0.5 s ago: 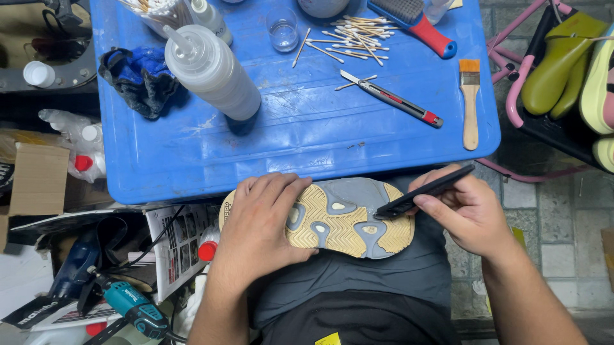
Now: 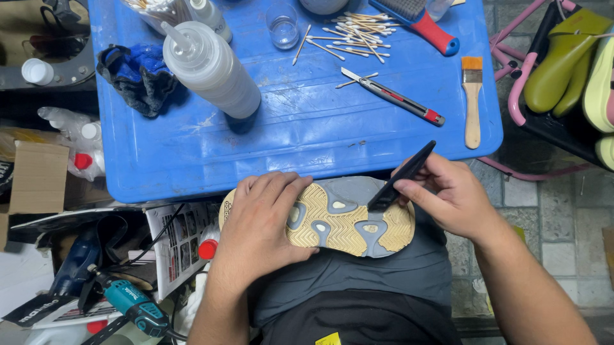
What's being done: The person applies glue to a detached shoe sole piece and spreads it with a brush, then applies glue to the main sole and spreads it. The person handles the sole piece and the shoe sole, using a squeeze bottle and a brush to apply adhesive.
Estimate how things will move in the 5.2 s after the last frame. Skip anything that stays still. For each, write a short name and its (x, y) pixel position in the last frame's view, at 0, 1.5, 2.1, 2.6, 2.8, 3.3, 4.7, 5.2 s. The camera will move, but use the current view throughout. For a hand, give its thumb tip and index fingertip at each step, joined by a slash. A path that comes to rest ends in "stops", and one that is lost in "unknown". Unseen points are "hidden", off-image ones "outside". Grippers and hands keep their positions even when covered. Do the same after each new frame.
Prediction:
black brush: (402, 176) (406, 178) (413, 222) (415, 208) (411, 210) (415, 205) (423, 217) (421, 225)
left hand: (313, 252)/(306, 177) (316, 256)/(311, 188) stops
right hand: (405, 187)/(399, 177) (401, 187)/(403, 174) (408, 226)/(415, 213) (405, 213)/(412, 200) (408, 217)/(409, 204) (409, 210)/(413, 199) (424, 223)/(420, 210) (422, 231)/(417, 216)

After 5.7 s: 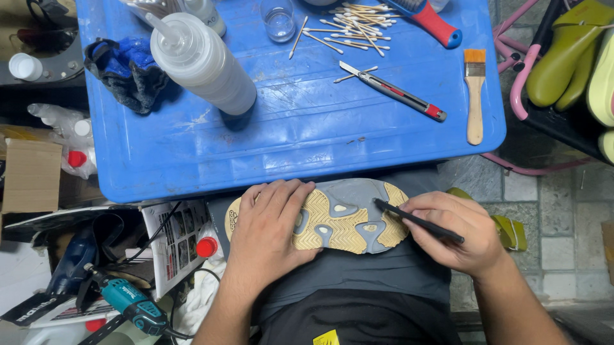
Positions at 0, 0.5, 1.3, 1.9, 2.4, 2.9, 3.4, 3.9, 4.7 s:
black brush: (418, 220) (411, 219) (414, 200) (400, 178) (406, 188) (407, 191) (396, 180) (395, 172) (401, 175)
right hand: (405, 224)/(416, 218) (397, 219)/(419, 213) (402, 207)/(408, 196) (391, 188)/(397, 180) (397, 196)/(404, 190) (396, 201)/(401, 193) (388, 191)/(394, 180) (388, 183)/(394, 173) (393, 181)/(405, 176)

